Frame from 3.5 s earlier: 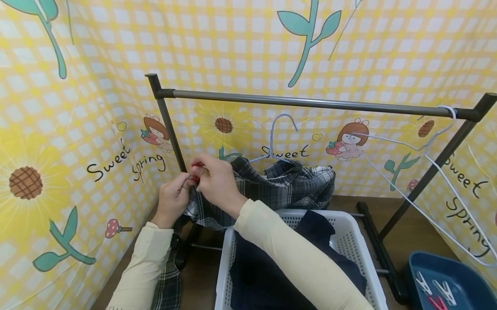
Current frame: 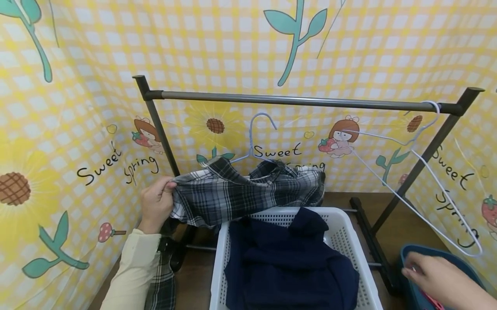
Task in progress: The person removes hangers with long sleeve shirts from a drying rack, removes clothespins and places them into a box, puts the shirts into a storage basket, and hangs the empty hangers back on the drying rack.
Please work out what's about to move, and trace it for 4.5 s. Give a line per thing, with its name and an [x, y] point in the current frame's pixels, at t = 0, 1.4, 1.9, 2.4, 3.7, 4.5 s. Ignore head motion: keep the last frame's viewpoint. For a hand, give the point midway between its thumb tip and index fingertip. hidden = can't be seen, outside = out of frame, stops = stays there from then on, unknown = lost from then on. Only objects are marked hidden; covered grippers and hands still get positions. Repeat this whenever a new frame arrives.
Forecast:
gray plaid shirt: [242, 195] [247, 189] [254, 189] hidden [247, 183] [254, 194]
light blue wire hanger: [252, 155] [247, 146] [252, 146] hidden [227, 147] [250, 158]
left hand: [170, 183] [175, 177] [188, 178] unknown
right hand: [385, 262] [307, 163] [314, 162] unknown

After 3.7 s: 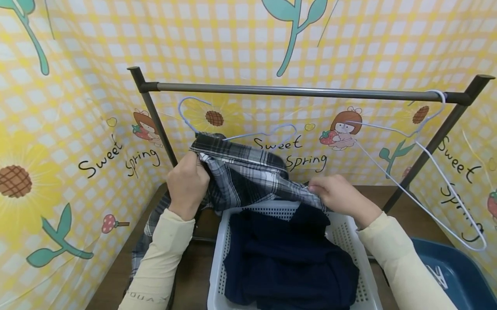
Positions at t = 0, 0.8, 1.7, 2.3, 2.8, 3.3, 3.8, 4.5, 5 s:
gray plaid shirt: [245, 177] [251, 188] [240, 187] [233, 192] [233, 195] [235, 197] [233, 198] [239, 200] [244, 202]
light blue wire hanger: [225, 140] [247, 152] [276, 139] [295, 141] [306, 154] [311, 156] [312, 160] [383, 161] [388, 166]
left hand: [187, 167] [200, 166] [178, 164] [152, 162] [147, 163] [154, 163] [154, 166] [161, 165] [169, 167]
right hand: [302, 187] [309, 157] [342, 143] [348, 153] [343, 156] [326, 152] [266, 203] [400, 210] unknown

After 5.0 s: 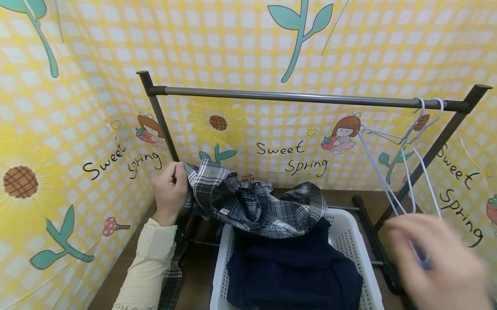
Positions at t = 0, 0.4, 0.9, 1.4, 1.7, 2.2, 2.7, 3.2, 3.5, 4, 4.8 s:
gray plaid shirt: [248, 205] [249, 205] [246, 194] [276, 173] [293, 166] [276, 233] [269, 236] [265, 234] stops
left hand: [175, 169] [173, 167] [174, 163] [193, 149] [200, 151] [220, 241] [234, 268] [233, 248] [234, 247] [214, 262] [212, 268]

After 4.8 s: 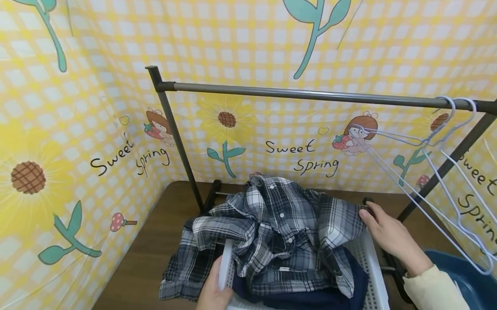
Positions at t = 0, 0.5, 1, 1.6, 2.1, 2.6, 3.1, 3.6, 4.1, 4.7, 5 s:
right hand: [353, 205] [340, 202] [338, 207] [337, 279] [309, 300] [306, 256] [307, 205] [312, 205] [309, 231] [296, 260] [288, 274]

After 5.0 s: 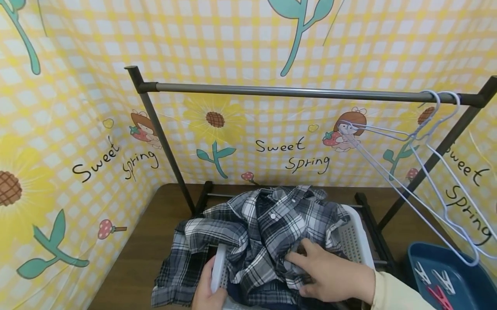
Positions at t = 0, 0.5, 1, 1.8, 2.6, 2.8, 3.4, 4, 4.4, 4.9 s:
gray plaid shirt: [264, 243] [265, 243] [265, 243] [265, 243] [265, 249] [265, 249] [263, 253] [262, 254] [264, 256] [270, 255]
right hand: [282, 275] [285, 280] [293, 203] [290, 201] [293, 245] [290, 244] [289, 244] [278, 270] [277, 278] [332, 236]

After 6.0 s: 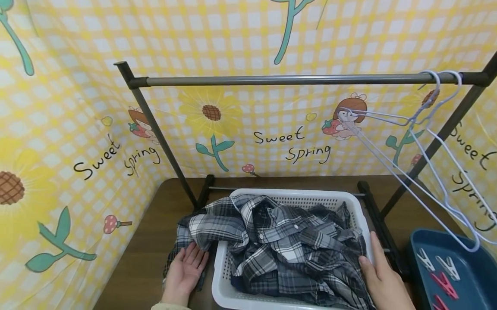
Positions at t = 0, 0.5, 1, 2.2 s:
gray plaid shirt: [272, 246] [273, 245] hidden [304, 249]
left hand: [180, 242] [179, 229] unknown

